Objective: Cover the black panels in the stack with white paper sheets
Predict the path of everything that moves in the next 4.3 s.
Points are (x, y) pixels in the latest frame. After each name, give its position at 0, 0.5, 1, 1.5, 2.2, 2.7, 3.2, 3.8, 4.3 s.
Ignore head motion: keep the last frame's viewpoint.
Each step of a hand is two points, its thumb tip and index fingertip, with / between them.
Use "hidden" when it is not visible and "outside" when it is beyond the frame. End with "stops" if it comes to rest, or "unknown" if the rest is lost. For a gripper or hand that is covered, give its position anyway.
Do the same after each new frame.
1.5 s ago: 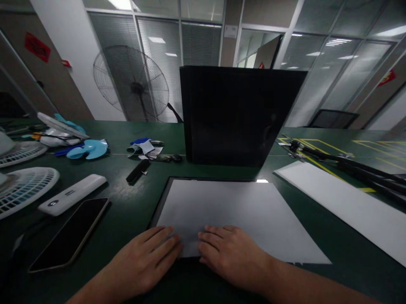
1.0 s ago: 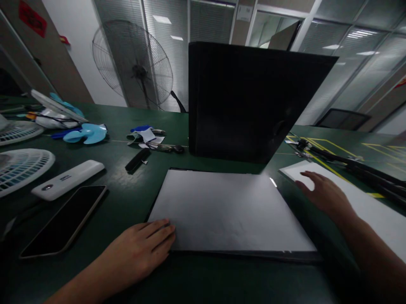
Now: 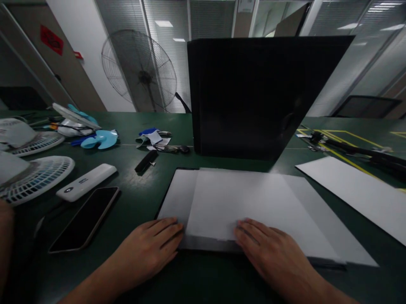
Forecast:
thin translucent white sheet: (260, 211) (251, 208) (244, 207) (238, 208) (236, 208) (236, 208) hidden hidden hidden
thin translucent white sheet: (362, 193) (362, 193) (362, 193) (362, 193) (370, 192) (321, 217) (272, 218) (247, 218) (240, 207)
left hand: (177, 243)/(183, 238) (175, 246)/(180, 237) (173, 244)/(181, 233) (170, 244)/(181, 227) (169, 246)/(177, 227) (168, 246)/(177, 228) (167, 245)/(180, 216) (167, 245)/(184, 214) (167, 243)/(176, 224)
right hand: (252, 244)/(234, 232) (250, 242)/(239, 216) (242, 250)/(235, 216) (234, 268)/(225, 224) (342, 190)/(345, 196) (287, 221)/(280, 215) (243, 255)/(232, 228) (248, 227)/(250, 204) (243, 223)/(242, 200)

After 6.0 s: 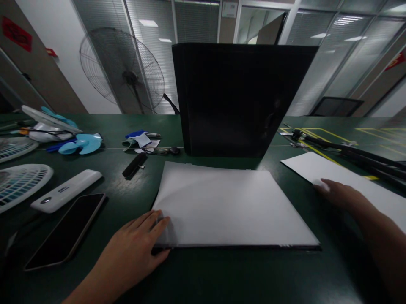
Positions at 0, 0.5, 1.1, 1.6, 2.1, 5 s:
black flat panel: (225, 204) (225, 204) hidden hidden hidden (330, 218)
opaque white paper sheet: (349, 186) (348, 188) (244, 203) (228, 203) (225, 203) (375, 189)
left hand: (160, 247)/(167, 220) (160, 247)/(168, 220) (160, 247)/(172, 205) (161, 245)/(168, 218) (163, 245)/(163, 219) (285, 216)/(294, 209)
right hand: (317, 181)/(322, 180) (318, 182)/(326, 187) (235, 233)/(221, 226) (257, 194)/(261, 179) (265, 189)/(272, 177) (328, 187)/(321, 179)

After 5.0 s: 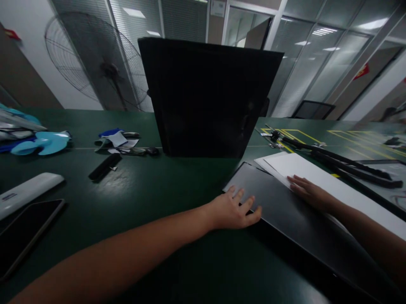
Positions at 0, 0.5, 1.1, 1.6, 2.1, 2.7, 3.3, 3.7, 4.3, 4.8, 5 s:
black flat panel: (295, 215) (195, 216) (186, 200) (191, 198) (191, 198) (191, 198) hidden hidden hidden hidden hidden
thin translucent white sheet: hidden hidden hidden hidden hidden (288, 190) (288, 190) (288, 190) (301, 186) (186, 200) (179, 203)
thin translucent white sheet: hidden hidden (285, 184) (285, 184) (302, 179) (244, 205) (189, 200) (191, 197) (191, 198) hidden hidden
opaque white paper sheet: (330, 187) (303, 192) (262, 198) (190, 201) (185, 199) stops
left hand: (250, 217)/(259, 210) (125, 276)/(146, 250) (141, 243)/(148, 214) (139, 224)/(141, 202) (134, 228)/(137, 205) (134, 229)/(137, 205) (127, 217)/(133, 205) (127, 227)/(130, 203) (129, 228)/(131, 202) (118, 212)/(128, 198) (109, 204)/(125, 197)

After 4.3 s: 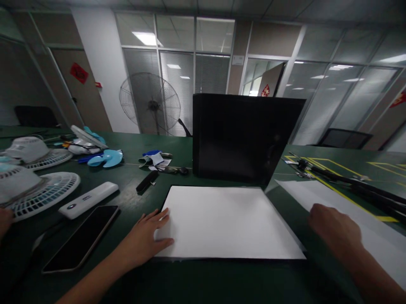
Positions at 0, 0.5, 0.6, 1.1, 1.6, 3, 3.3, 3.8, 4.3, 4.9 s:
thin translucent white sheet: hidden hidden hidden (361, 232) (369, 238) (220, 218) (219, 217) (222, 217) (224, 227) (228, 227)
thin translucent white sheet: (346, 220) (229, 219) (223, 220) (229, 226) (222, 217) hidden hidden hidden hidden hidden
opaque white paper sheet: (223, 220) (223, 220) (223, 220) (223, 220) (223, 220) (220, 219) (219, 218) (222, 218) (224, 226) (227, 227)
left hand: (171, 239)/(171, 215) (165, 222)/(169, 210) (162, 212)/(168, 209) (165, 227)/(171, 206) (167, 227)/(172, 212) (172, 230)/(172, 212) (173, 230)/(172, 211) (172, 230)/(172, 211) (165, 232)/(170, 213) (165, 268)/(173, 214)
right hand: (313, 215)/(313, 222) (227, 253)/(217, 242) (223, 259)/(213, 242) (304, 207)/(313, 202) (323, 207)/(323, 215) (279, 268)/(258, 219) (280, 256)/(263, 220) (271, 212)/(269, 205) (274, 211)/(278, 208) (260, 198)/(261, 190)

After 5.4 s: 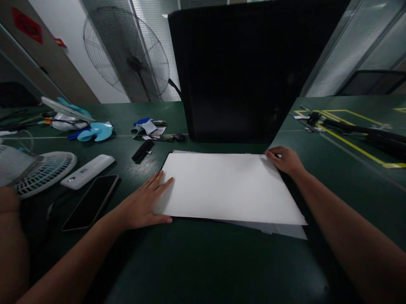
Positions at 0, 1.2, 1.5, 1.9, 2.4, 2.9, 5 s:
thin translucent white sheet: (225, 187) (219, 181) (222, 179) (224, 180) (221, 181) (223, 182) (251, 205)
opaque white paper sheet: (225, 185) (221, 184) (223, 180) (224, 182) (221, 182) (223, 183) (252, 206)
left hand: (169, 220)/(171, 179) (167, 219)/(172, 176) (167, 197)/(172, 175) (186, 159)/(182, 148) (188, 157)/(184, 151) (186, 156)/(181, 154) (203, 247)/(208, 247)
right hand: (266, 152)/(266, 154) (295, 231)/(275, 201) unknown

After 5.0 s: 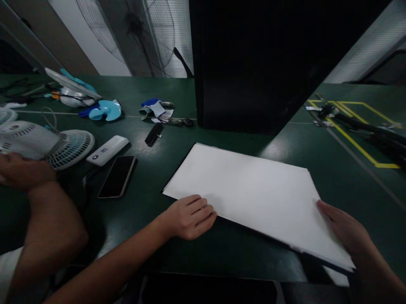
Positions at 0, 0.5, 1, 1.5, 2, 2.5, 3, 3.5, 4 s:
black flat panel: (249, 193) (321, 213) (342, 204) (251, 193) (225, 176) (229, 173) stops
thin translucent white sheet: (251, 191) (327, 207) (370, 190) (370, 187) (338, 201) (233, 172) stops
thin translucent white sheet: hidden hidden hidden hidden (392, 199) (392, 199) (392, 199) (347, 173) (330, 187)
opaque white paper sheet: (251, 191) (335, 208) (376, 192) hidden hidden hidden hidden hidden hidden
left hand: (213, 218)/(217, 218) (281, 207)/(282, 203) (314, 197)/(322, 194) (228, 214)/(242, 207) (210, 211)/(226, 208) (214, 201)/(216, 198) (212, 200)/(214, 191) (210, 197)/(212, 190) (209, 199)/(210, 190)

